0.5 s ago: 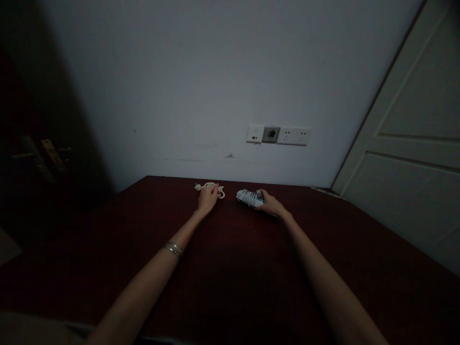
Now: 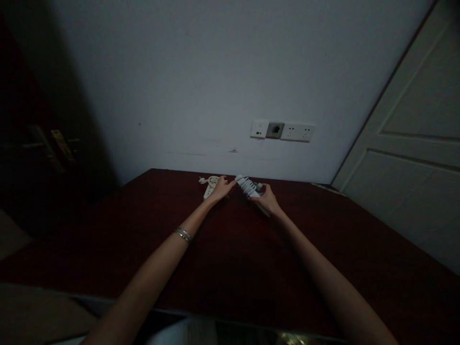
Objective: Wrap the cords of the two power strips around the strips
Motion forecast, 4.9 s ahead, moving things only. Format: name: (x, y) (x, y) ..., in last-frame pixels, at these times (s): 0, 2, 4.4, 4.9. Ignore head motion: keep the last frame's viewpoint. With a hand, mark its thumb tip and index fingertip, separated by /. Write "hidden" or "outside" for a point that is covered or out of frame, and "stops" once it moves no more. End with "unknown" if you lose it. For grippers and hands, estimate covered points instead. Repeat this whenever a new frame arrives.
white power strip with blue sockets: (253, 194) (246, 214) (255, 191) (268, 192)
left hand: (235, 181)/(229, 176) (247, 201)/(236, 188) (237, 178)/(231, 169) (261, 191)/(254, 193)
right hand: (249, 198)/(260, 185) (248, 204)/(253, 208) (261, 199)/(249, 200) (272, 202)/(262, 197)

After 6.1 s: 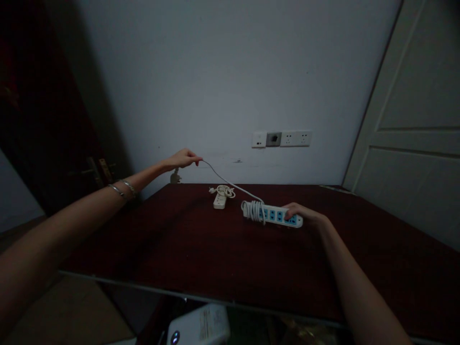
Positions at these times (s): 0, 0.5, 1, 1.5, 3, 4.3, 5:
white power strip with blue sockets: (272, 215) (283, 199) (267, 210) (259, 193) (270, 197) (279, 203) (283, 206)
left hand: (203, 161)/(199, 168) (171, 148)/(167, 153) unknown
right hand: (286, 217)/(277, 216) (292, 206)/(284, 205) (286, 217)/(269, 215) (272, 207)/(259, 200) (285, 208)/(270, 201) (300, 213)/(281, 210) (299, 212)/(287, 208)

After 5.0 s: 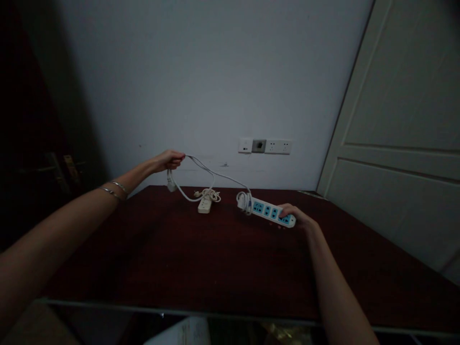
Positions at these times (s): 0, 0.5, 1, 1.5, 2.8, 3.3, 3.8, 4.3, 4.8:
white power strip with blue sockets: (267, 211) (274, 203) (267, 200) (265, 189) (269, 202) (269, 209) (265, 209) (261, 216) (260, 217)
right hand: (281, 217)/(270, 213) (283, 209)/(274, 207) (283, 214)/(265, 207) (276, 204)/(263, 196) (284, 213)/(268, 207) (281, 218)/(268, 212) (279, 209)/(276, 207) (275, 210)/(274, 210) (276, 208)/(274, 214)

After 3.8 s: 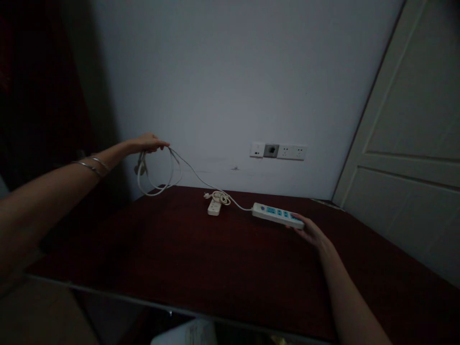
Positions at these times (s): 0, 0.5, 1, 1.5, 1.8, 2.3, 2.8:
white power strip with blue sockets: (277, 216) (272, 222) (271, 223) (262, 225) (259, 225) (251, 223) (251, 223)
left hand: (171, 145)/(161, 149) (200, 145)/(193, 149) (215, 150)/(209, 156) (217, 151)/(211, 156) (221, 154)/(217, 159) (229, 170)/(228, 173) (226, 182)/(229, 180)
right hand: (291, 217)/(288, 214) (287, 217)/(285, 217) (287, 215)/(285, 221) (279, 216)/(278, 224) (275, 219)/(275, 224) (255, 204)/(253, 207) (227, 202)/(227, 207)

